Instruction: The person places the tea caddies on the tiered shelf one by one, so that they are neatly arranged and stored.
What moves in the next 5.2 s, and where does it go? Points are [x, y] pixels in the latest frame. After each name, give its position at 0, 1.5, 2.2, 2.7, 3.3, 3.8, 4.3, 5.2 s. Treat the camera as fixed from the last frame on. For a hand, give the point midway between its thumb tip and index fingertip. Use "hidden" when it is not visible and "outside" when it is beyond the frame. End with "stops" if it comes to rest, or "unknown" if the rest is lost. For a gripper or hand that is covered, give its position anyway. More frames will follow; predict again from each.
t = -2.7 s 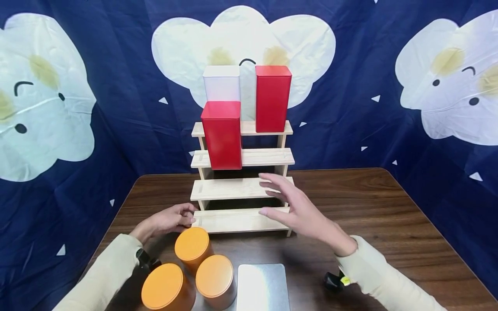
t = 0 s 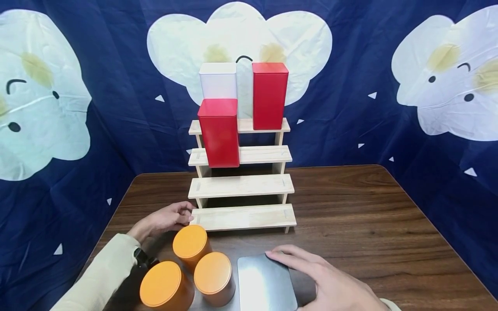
black rectangular tea tin: [266, 285] [278, 172] [275, 149] [272, 139] [273, 132] stops
right hand: [272, 285] [287, 157] [283, 126] [280, 115] [280, 109] [282, 109] [285, 116] [228, 182]

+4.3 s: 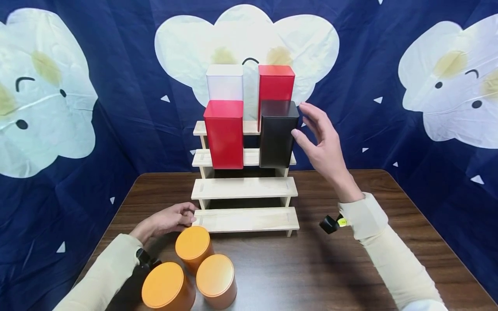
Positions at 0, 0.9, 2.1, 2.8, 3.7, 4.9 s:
right hand: [291, 119] [233, 184] [188, 239] [186, 241] [185, 245] [184, 239]

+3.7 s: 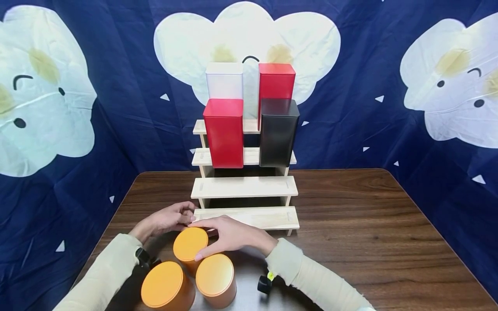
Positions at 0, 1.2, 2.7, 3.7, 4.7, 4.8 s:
orange round tea tin: [192, 249] [191, 245] [199, 229] [213, 210] [216, 205] [216, 206]
right hand: [185, 244] [183, 239] [194, 218] [208, 199] [209, 193] [209, 193]

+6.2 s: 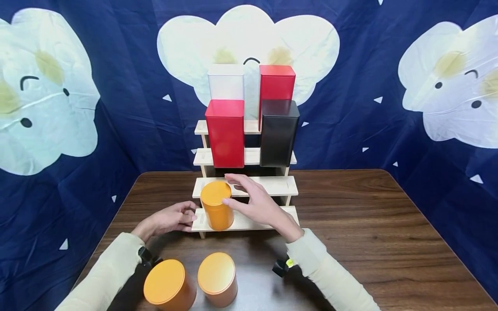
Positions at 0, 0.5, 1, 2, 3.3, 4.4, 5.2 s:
orange round tea tin: [218, 279] [218, 279] [218, 279] [218, 279] [217, 280] [216, 276] [223, 263]
right hand: [217, 189] [220, 194] [218, 209] [206, 263] [208, 276] [208, 272] [215, 257]

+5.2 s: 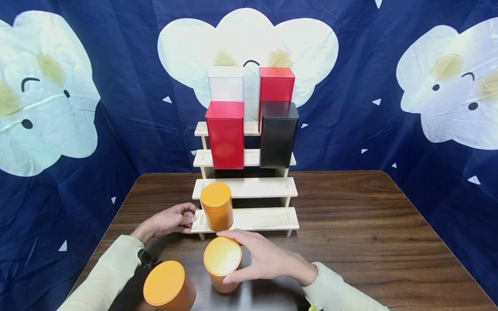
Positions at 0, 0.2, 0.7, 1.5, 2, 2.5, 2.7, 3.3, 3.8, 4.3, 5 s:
orange round tea tin: [223, 263] [225, 258] [233, 243] [248, 216] [249, 209] stops
right hand: [215, 258] [216, 252] [225, 236] [239, 207] [241, 199] [243, 195] [243, 194] [242, 193] [247, 192] [247, 193] [219, 216]

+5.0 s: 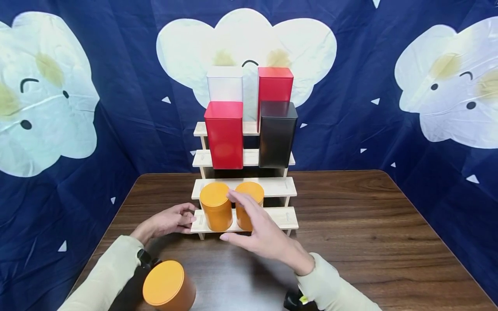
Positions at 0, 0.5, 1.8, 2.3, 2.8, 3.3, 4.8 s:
orange round tea tin: [168, 287] [168, 287] [168, 287] [168, 287] [168, 286] [169, 287] [232, 252]
right hand: [218, 215] [197, 235] [166, 276] [162, 282] [160, 283] [160, 285] [226, 247]

